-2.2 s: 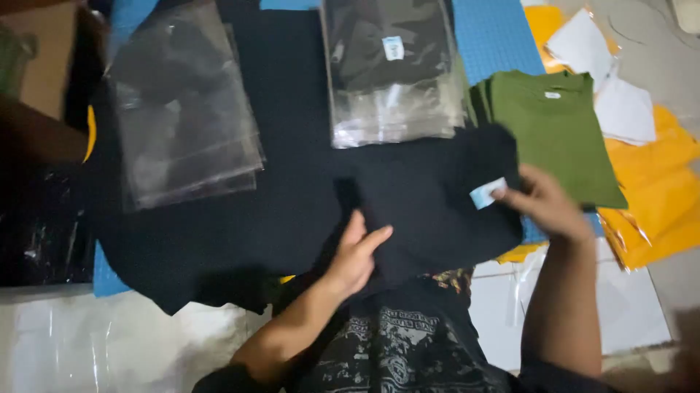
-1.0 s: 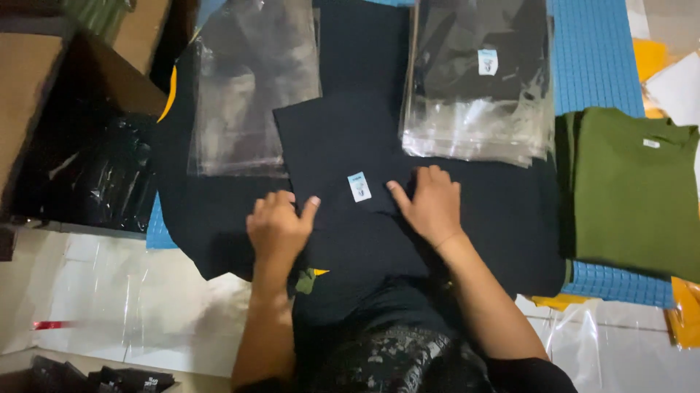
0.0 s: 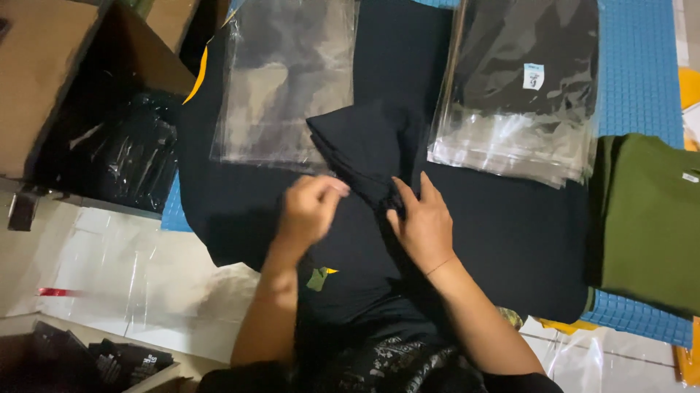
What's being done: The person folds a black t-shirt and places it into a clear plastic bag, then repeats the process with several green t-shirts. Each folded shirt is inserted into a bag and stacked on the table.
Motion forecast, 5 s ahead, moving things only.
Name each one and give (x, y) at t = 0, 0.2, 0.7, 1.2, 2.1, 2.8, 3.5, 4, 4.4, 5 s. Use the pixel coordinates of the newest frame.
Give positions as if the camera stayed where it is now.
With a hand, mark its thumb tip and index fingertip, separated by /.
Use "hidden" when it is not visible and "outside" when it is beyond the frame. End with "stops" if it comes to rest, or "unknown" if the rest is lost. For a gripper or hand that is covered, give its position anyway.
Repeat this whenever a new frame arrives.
folded black t-shirt: (372, 155) (379, 153) (395, 159) (400, 169) (376, 241) (400, 186) (390, 181) (381, 186) (383, 188) (393, 178)
clear plastic bag: (287, 76) (287, 76) (286, 78) (287, 81) (328, 95) (338, 101) (351, 129) (335, 164) (368, 181) (396, 170)
left hand: (338, 185)/(346, 190) (273, 173)/(277, 142) (267, 149)/(272, 150) (275, 143)/(258, 126) (316, 145)/(330, 130) (345, 167)/(355, 155) (385, 208)/(395, 187) (305, 182)/(323, 211) (342, 197)/(372, 187) (321, 202)/(364, 202)
right hand: (391, 212)/(396, 180) (410, 200)/(417, 174) (425, 193)/(425, 183) (438, 210)/(441, 202) (450, 287)/(448, 272) (424, 240)/(423, 220) (428, 230)/(425, 216) (439, 256)/(443, 236) (436, 241)/(433, 225) (431, 231)/(432, 208)

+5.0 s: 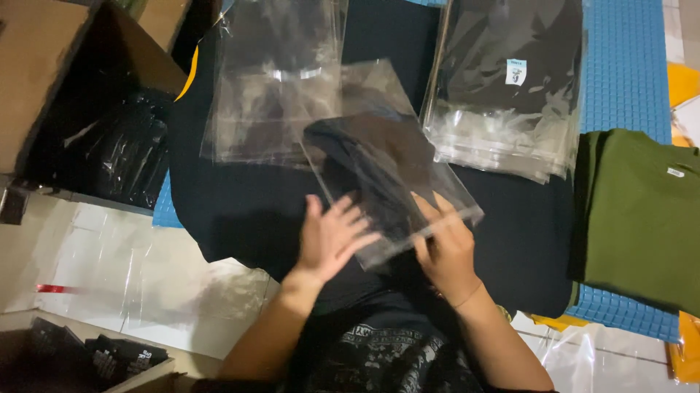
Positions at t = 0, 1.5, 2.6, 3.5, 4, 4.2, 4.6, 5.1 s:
folded black t-shirt: (374, 172) (348, 155) (344, 152) (342, 150) stops
clear plastic bag: (381, 166) (354, 165) (350, 164) (346, 166) (345, 164) stops
left hand: (308, 198)/(351, 198) (302, 212)/(306, 195) (299, 200)/(305, 197) (304, 211)/(301, 193) (312, 220)/(283, 191) (310, 217)/(279, 188) (304, 216)/(275, 189) (292, 218)/(274, 193)
right hand: (412, 225)/(413, 202) (331, 213)/(326, 192) (300, 171)/(291, 142) (321, 200)/(339, 145) (308, 183)/(329, 149) (326, 185)/(328, 154) (336, 205)/(328, 170) (332, 197)/(327, 174)

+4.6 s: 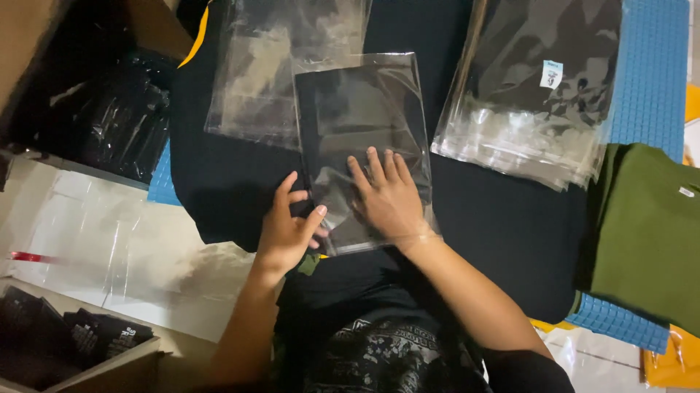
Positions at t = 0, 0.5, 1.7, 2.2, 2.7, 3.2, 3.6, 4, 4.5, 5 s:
left hand: (322, 207)/(291, 175) (309, 209)/(290, 180) (317, 227)/(300, 215) (393, 245)/(391, 207) (399, 227)/(386, 188) (401, 218)/(390, 175) (401, 196)/(387, 156) (400, 236)/(384, 179) (309, 156)/(291, 164) (307, 143)/(299, 138)
right hand: (352, 197)/(349, 160) (350, 189)/(346, 164) (346, 247)/(349, 196) (418, 245)/(418, 221) (430, 241)/(416, 225) (422, 247)/(412, 228) (425, 246)/(413, 233) (417, 257)/(413, 234) (417, 167)/(436, 163) (429, 160)/(437, 145)

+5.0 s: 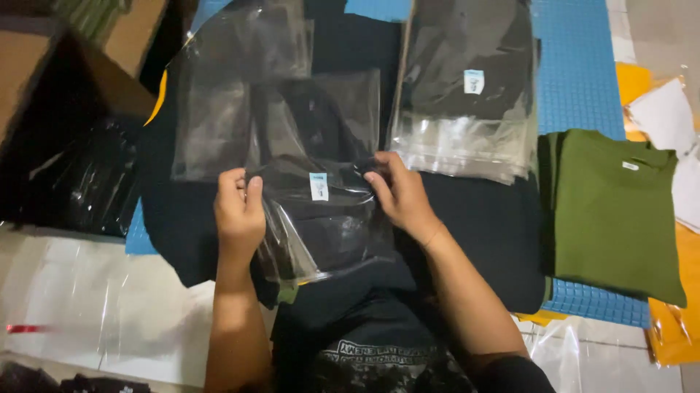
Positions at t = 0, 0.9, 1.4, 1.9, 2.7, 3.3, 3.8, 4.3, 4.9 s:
folded black t-shirt: (317, 158) (477, 52) stops
clear plastic bag: (320, 177) (472, 75) (469, 81) stops
left hand: (254, 178)/(247, 175) (426, 63)/(413, 55) (424, 72)/(404, 46) (422, 76)/(404, 53) (422, 76)/(407, 49) (422, 79)/(405, 50) (413, 62)/(404, 45) (433, 72)/(429, 47) (529, 245)/(531, 244)
right hand: (368, 175)/(374, 160) (541, 69)/(549, 59) outside outside outside unknown

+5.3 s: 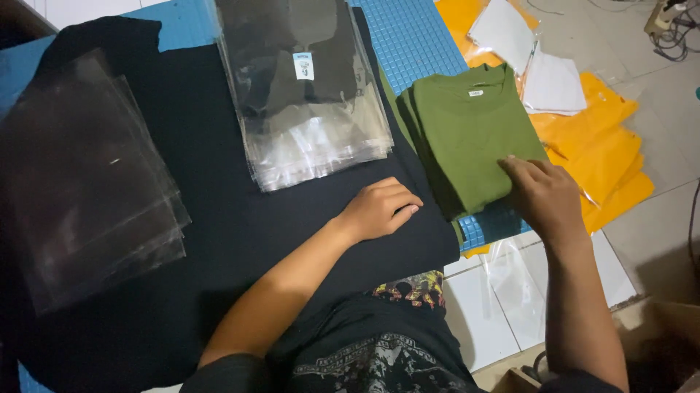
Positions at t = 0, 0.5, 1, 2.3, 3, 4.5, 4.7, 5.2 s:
folded green t-shirt: (479, 136) (438, 200) (424, 213) (202, 213) (176, 214) (218, 209) (214, 209) (241, 226)
clear plastic bag: (93, 183) (93, 183) (93, 183) (93, 183) (93, 183) (92, 202) (84, 198) (93, 176)
left hand: (415, 208)/(420, 206) (402, 255)/(404, 243) (392, 268)/(391, 254) (156, 275)/(144, 292) (224, 279)/(204, 275) (73, 261)/(38, 265) (72, 266)/(10, 270) (139, 228)/(100, 204)
right hand: (527, 182)/(503, 164) (415, 234)/(421, 216) (450, 175)/(456, 170) (303, 212)/(321, 206) (235, 260)/(218, 228) (275, 238)/(273, 219) (278, 241)/(277, 221) (308, 254)/(305, 234)

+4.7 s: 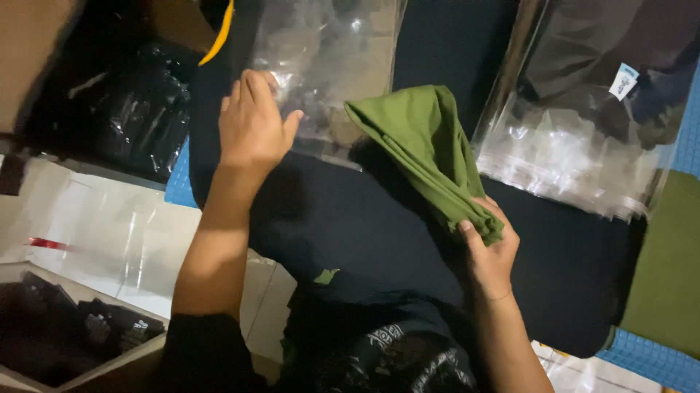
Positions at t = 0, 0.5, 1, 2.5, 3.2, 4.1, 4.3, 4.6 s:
folded green t-shirt: (429, 153) (438, 184) (433, 188) (400, 261) (424, 186) (392, 196) (394, 184) (396, 175)
clear plastic bag: (319, 63) (330, 47) (327, 50) (347, 64) (351, 68) (316, 125) (360, 138) (381, 163)
left hand: (298, 118)/(272, 92) (353, 122)/(345, 81) (342, 110)/(332, 109) (339, 127)/(349, 117) (360, 172)/(376, 163) (317, 223)/(317, 206) (352, 226)/(349, 209) (393, 230)/(385, 213)
right hand: (463, 221)/(473, 203) (482, 253)/(485, 232) (476, 253)/(480, 233) (486, 293)/(480, 274) (459, 254)/(465, 240) (453, 279)/(462, 259) (442, 268)/(458, 254) (433, 264)/(449, 241)

